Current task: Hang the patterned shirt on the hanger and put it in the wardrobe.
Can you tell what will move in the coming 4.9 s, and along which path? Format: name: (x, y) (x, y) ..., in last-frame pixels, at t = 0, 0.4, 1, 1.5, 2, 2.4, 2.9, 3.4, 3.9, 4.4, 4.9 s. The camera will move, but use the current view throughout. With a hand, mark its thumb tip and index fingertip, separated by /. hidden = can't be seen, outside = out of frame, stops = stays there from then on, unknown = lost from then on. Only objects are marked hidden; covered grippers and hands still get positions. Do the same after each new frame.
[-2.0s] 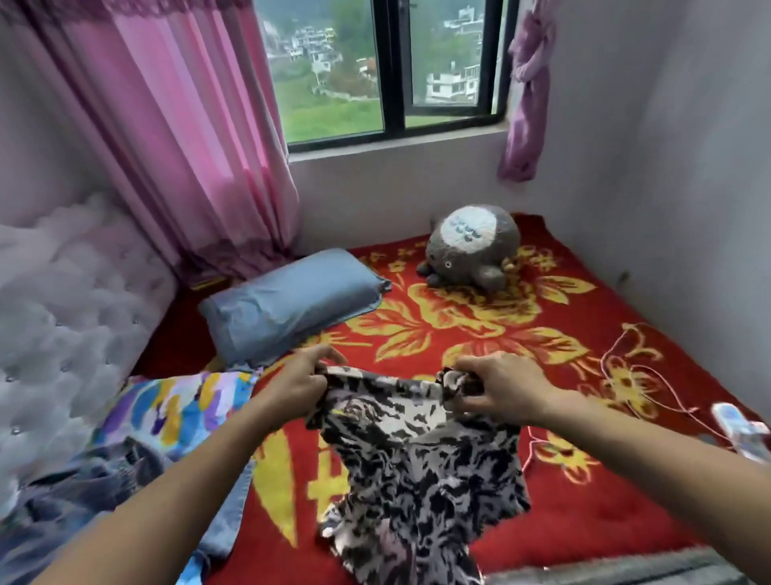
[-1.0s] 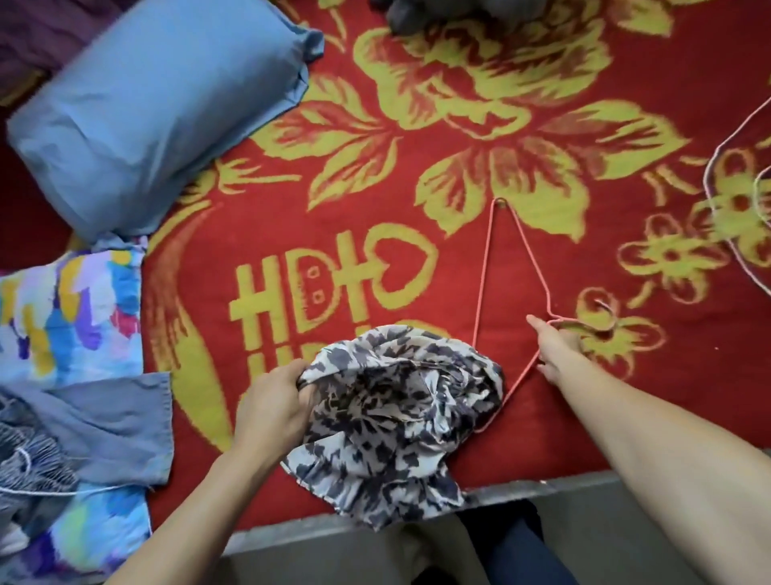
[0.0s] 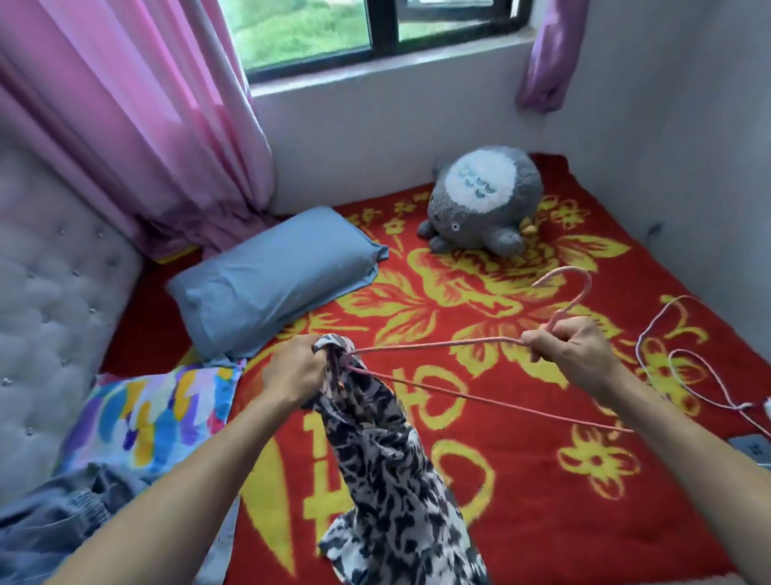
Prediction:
black and white patterned shirt: (395, 482) (342, 442) (319, 447) (301, 455) (360, 391) (419, 362) (407, 389) (385, 419) (388, 402) (347, 429) outside
pink clothes hanger: (530, 362) (448, 329) (380, 286) (383, 157) (309, 234) (298, 282) (315, 281) (333, 272) (321, 218) (328, 288) (193, 464)
left hand: (322, 348)/(318, 366) (274, 312)/(268, 329) (293, 268)/(291, 264) (269, 193)/(271, 214) (225, 284)/(222, 301) (310, 260)/(272, 300) (323, 257)/(307, 276) (284, 242)/(264, 280) (234, 240)/(226, 273) (249, 277)/(225, 299) (48, 525)/(67, 530)
right hand: (519, 333)/(533, 359) (439, 301)/(451, 331) (371, 218)/(377, 245) (339, 347)/(376, 294) (501, 252)/(499, 218) (557, 243)/(533, 215) (502, 279)/(482, 233) (418, 230)/(422, 235) (486, 167)/(478, 192) (384, 195)/(386, 199) (227, 428)/(271, 398)

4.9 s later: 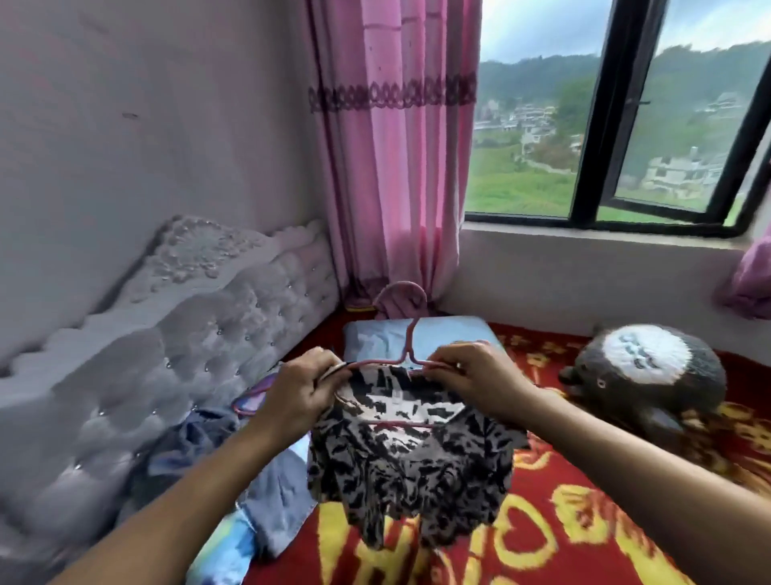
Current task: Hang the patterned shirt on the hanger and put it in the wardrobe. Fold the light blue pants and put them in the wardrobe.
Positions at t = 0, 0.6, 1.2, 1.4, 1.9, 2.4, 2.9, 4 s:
black and white patterned shirt: (410, 464) outside hidden hidden hidden hidden hidden hidden
pink clothes hanger: (404, 374) outside hidden hidden hidden hidden hidden hidden
right hand: (420, 369)/(435, 375) outside unknown

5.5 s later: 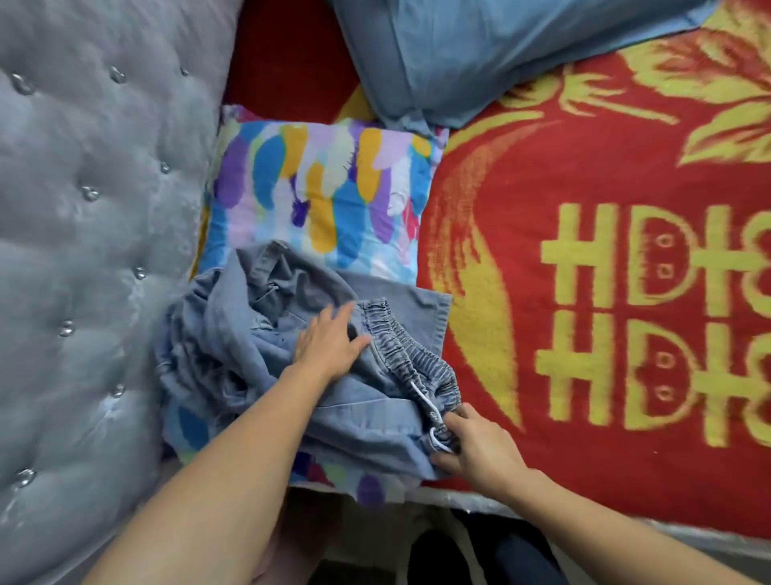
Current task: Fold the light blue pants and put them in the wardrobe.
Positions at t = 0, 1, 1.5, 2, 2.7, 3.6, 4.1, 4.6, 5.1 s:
light blue cargo pants: (307, 362) outside hidden outside outside outside outside outside (756, 389)
right hand: (430, 457)/(448, 438) outside unknown

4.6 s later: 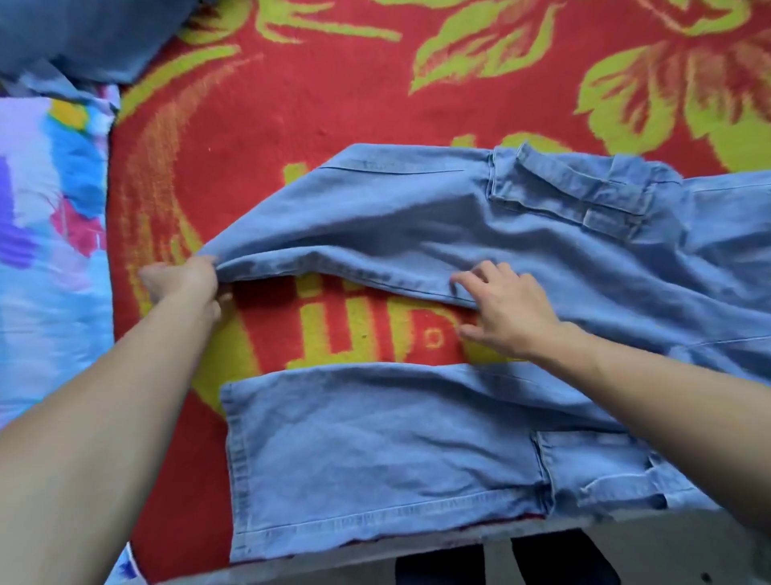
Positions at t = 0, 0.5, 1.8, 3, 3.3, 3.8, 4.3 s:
light blue cargo pants: (554, 326) (511, 355) (533, 348) (641, 455) (687, 396) (577, 286) (574, 288)
left hand: (212, 247)/(183, 259) (246, 274)/(248, 292) (198, 438)/(167, 414) outside (575, 472)/(568, 467) (554, 257)/(545, 218) (470, 313)/(436, 283)
right hand: (461, 320)/(457, 286) (490, 384)/(501, 382) (494, 438)/(485, 391) outside outside outside (718, 284)/(733, 243)

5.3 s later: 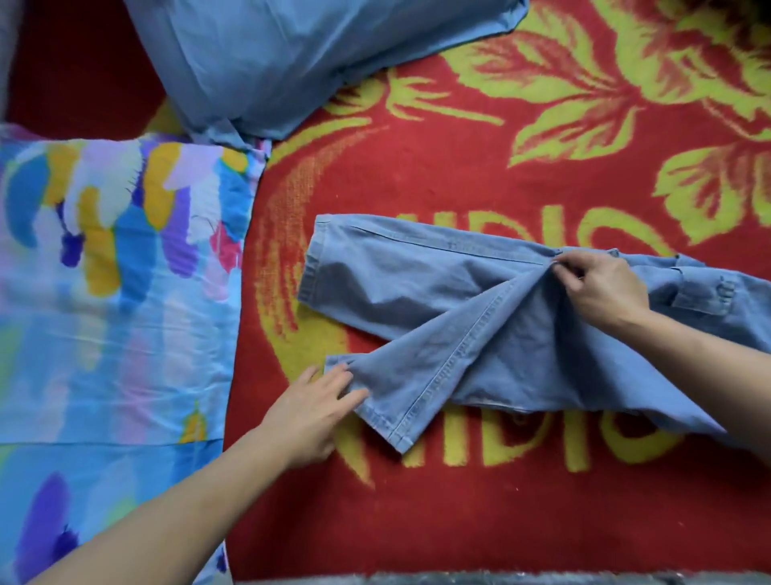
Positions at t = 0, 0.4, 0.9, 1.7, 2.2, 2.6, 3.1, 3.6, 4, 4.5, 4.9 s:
light blue cargo pants: (590, 338) (560, 330) (559, 317) (741, 358) (729, 363) (665, 362) (754, 385) outside (721, 406) (764, 474) outside
left hand: (326, 442)/(350, 401) (335, 317)/(342, 313) (349, 255)/(320, 251) outside/(751, 345) (544, 317)/(506, 307) (495, 295)/(486, 289) outside outside (721, 326)/(666, 265) (732, 427)/(668, 395) outside
right hand: (555, 264)/(550, 262) (546, 249)/(549, 250) (481, 323)/(492, 286) outside (683, 364)/(689, 316) (633, 382)/(634, 333) outside outside (768, 346)/(748, 303) outside/(770, 381) outside

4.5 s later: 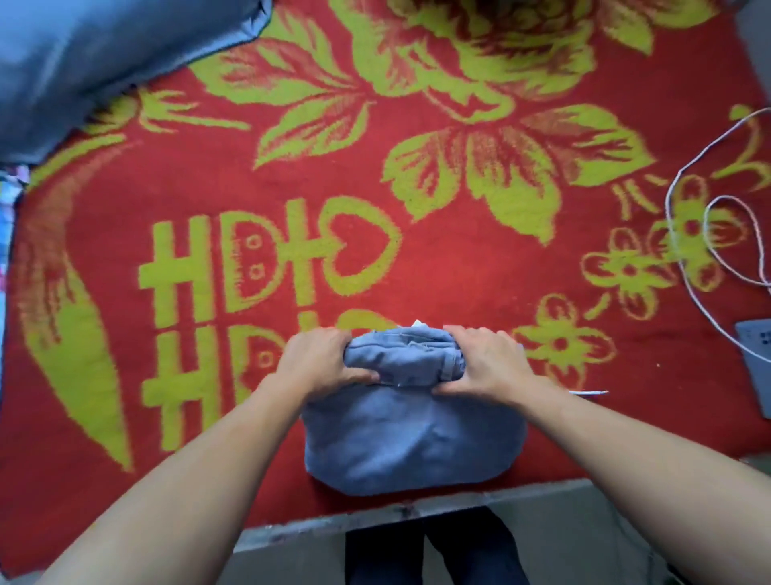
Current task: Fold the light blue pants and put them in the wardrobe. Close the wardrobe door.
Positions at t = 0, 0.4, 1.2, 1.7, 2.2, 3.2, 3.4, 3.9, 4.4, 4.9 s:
light blue cargo pants: (412, 410) outside hidden hidden outside outside outside outside outside outside
left hand: (381, 375)/(343, 356) outside outside outside outside outside outside outside outside outside
right hand: (432, 388)/(447, 332) (407, 539)/(416, 483) outside outside outside outside outside outside outside outside

